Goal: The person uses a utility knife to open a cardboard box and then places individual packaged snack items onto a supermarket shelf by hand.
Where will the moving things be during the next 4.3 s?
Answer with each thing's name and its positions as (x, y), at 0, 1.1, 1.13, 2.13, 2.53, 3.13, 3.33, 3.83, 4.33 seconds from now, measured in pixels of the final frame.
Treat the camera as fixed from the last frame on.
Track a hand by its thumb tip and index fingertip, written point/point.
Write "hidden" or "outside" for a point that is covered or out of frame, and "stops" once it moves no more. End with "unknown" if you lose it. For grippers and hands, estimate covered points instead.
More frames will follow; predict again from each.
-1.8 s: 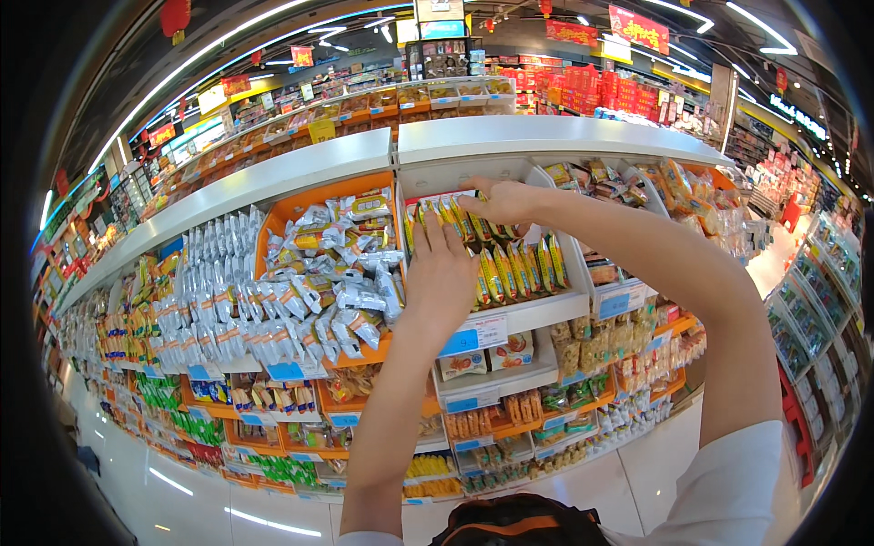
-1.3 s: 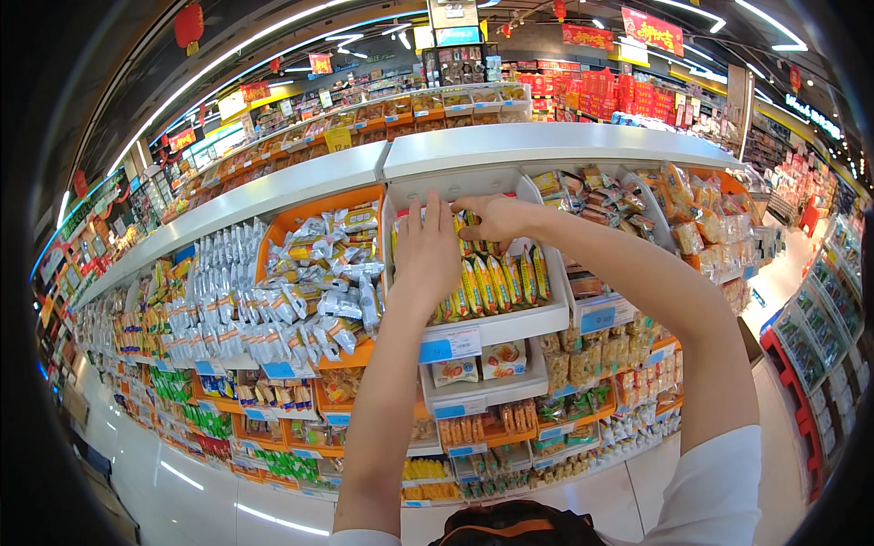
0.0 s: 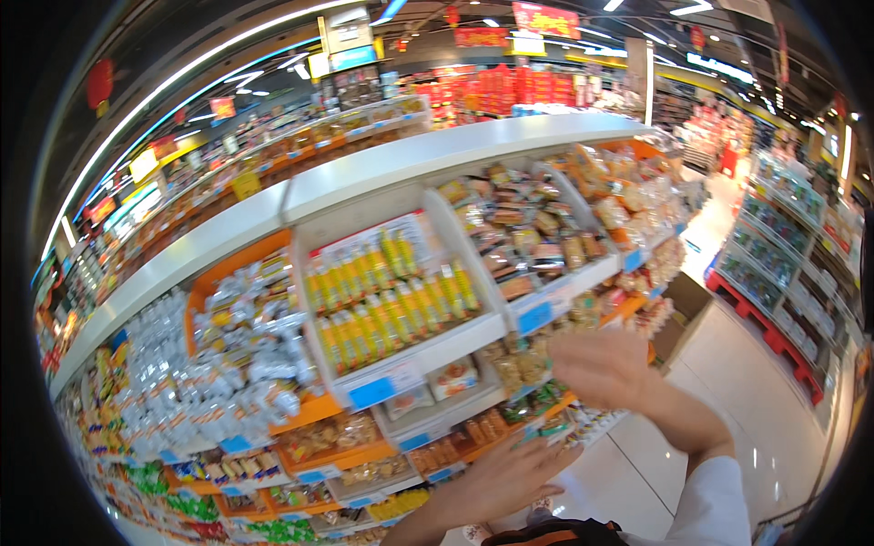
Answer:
small bunch of yellow snack packets: hidden hidden hidden (645, 306) (718, 317) (697, 405) (660, 469) (627, 471) (491, 314)
left hand: (565, 483)/(580, 439) (700, 319)/(695, 314) (696, 311)/(690, 306) (660, 305)/(641, 305) (726, 310)/(713, 313) (714, 401)/(693, 407) (689, 462)/(660, 468) (630, 487)/(597, 469) (485, 325)/(472, 305)
right hand: (572, 363)/(564, 353) (738, 407)/(738, 405) (738, 407)/(738, 404) (751, 362)/(749, 360) (740, 305)/(731, 298) (713, 392)/(697, 389) (678, 462)/(657, 460) (662, 447)/(663, 477) (534, 277)/(521, 274)

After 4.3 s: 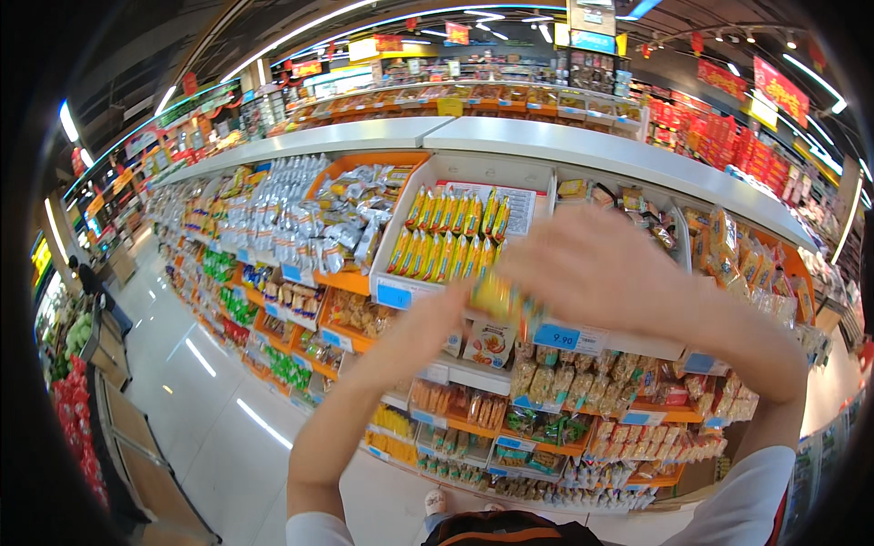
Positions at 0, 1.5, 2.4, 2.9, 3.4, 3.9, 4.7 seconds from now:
small bunch of yellow snack packets: (497, 295) (525, 220) (514, 219) stops
left hand: (466, 291)/(496, 282) (524, 240)/(520, 208) outside/(541, 529) outside (725, 445)/(726, 434) (726, 416)/(725, 409) (728, 515)/(724, 509)
right hand: (544, 286)/(517, 268) (543, 254)/(534, 203) (594, 489)/(590, 477) outside outside outside (738, 530)/(747, 513)

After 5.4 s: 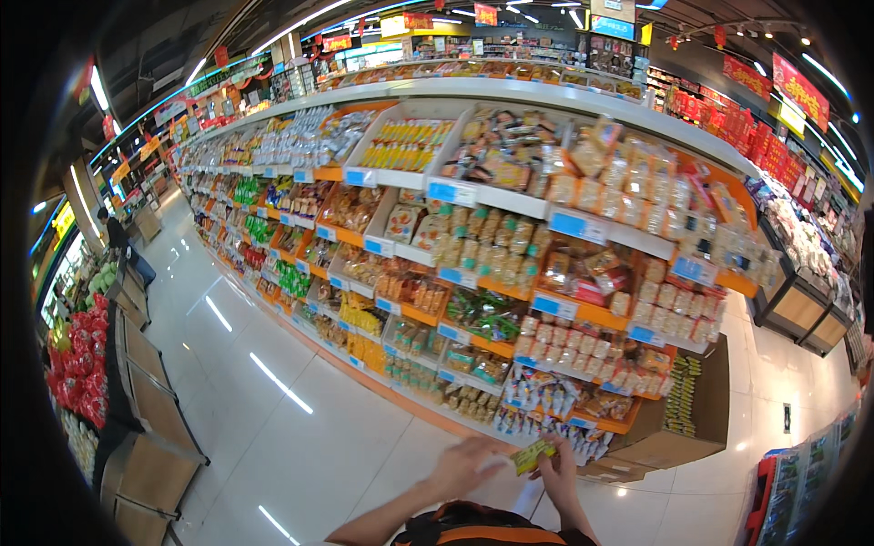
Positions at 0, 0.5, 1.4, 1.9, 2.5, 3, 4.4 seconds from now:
few yellow snack packets: (534, 455) (490, 365) (447, 155) (465, 141) (471, 142) (466, 146) hidden
left hand: (502, 466)/(505, 446) (395, 202)/(402, 177) (455, 155)/(473, 135) (458, 152)/(462, 140) (459, 158)/(460, 134) (439, 131)/(438, 116) (404, 402)/(437, 398)
right hand: (539, 456)/(545, 438) (499, 365)/(507, 346) (457, 154)/(459, 132) (461, 128)/(468, 123) (469, 153)/(472, 132) (461, 156)/(466, 131) (482, 487)/(491, 485)

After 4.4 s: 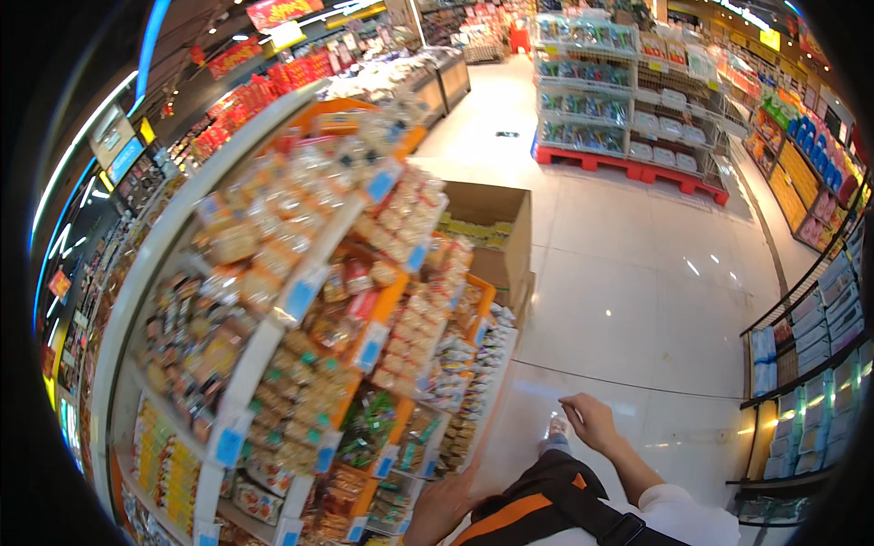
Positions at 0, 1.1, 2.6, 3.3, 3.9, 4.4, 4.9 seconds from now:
stack of yellow snack packets: hidden hidden (506, 246) (492, 247) (496, 206) (508, 342) (173, 489)
left hand: (482, 501)/(471, 469) (534, 247)/(514, 236) (526, 233)/(517, 235) (524, 234)/(513, 235) (526, 214)/(491, 228) (540, 306)/(475, 380) (229, 538)/(200, 536)
right hand: (565, 411)/(562, 403) (537, 190)/(531, 184) (516, 250)/(494, 250) (506, 239)/(488, 252) (522, 207)/(470, 209) (554, 329)/(452, 341) (210, 526)/(140, 442)

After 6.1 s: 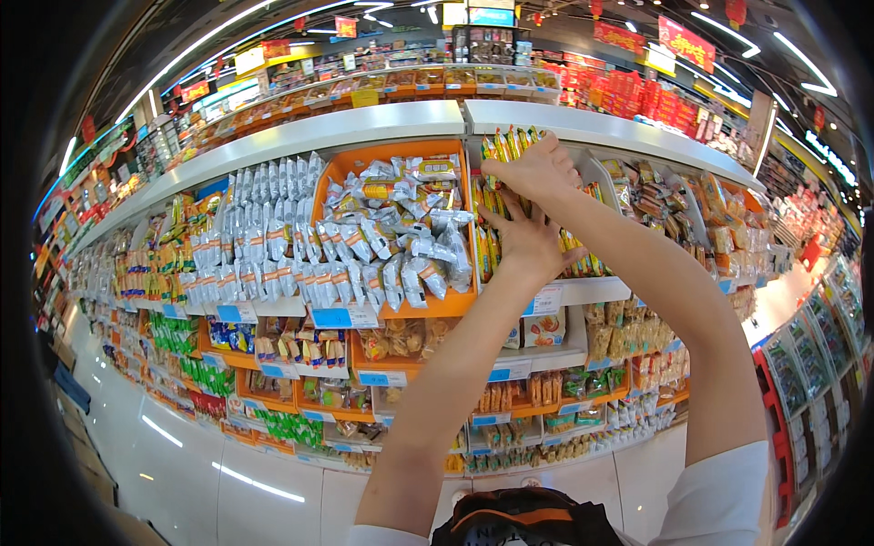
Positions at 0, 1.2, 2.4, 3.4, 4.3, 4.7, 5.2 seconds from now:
stack of yellow snack packets: (513, 147) (503, 164) (512, 162) hidden hidden hidden hidden
left hand: (584, 253)/(557, 197) (581, 256)/(558, 206) (532, 185)/(516, 154) (706, 423)/(706, 414) (706, 387)/(696, 370) (704, 406)/(701, 377) (696, 404)/(701, 377)
right hand: (485, 169)/(550, 146) (486, 164)/(529, 148) (540, 175)/(540, 178) (717, 458)/(717, 451) (757, 438)/(757, 435) (760, 415)/(758, 413) (763, 418)/(761, 416)

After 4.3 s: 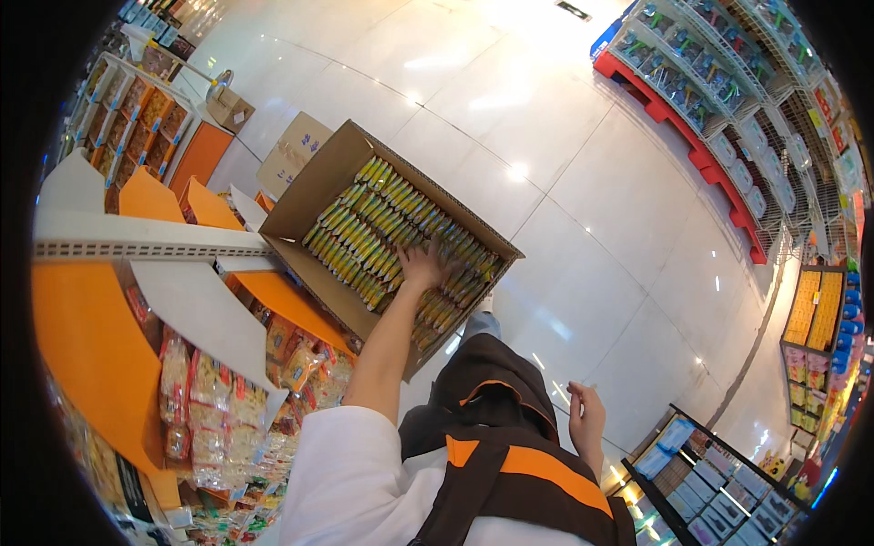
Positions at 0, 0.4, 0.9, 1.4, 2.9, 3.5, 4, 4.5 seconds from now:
stack of yellow and orange snack packets: hidden hidden hidden (442, 277) (495, 506) outside outside outside
left hand: (457, 266)/(428, 235) (471, 297)/(446, 241) (461, 289)/(445, 240) (459, 287)/(445, 243) (512, 515)/(468, 475) outside outside unknown
right hand: (575, 395)/(572, 387) (569, 352)/(564, 343) (586, 344)/(583, 335) (594, 345)/(591, 335) (498, 509)/(466, 500) outside outside unknown

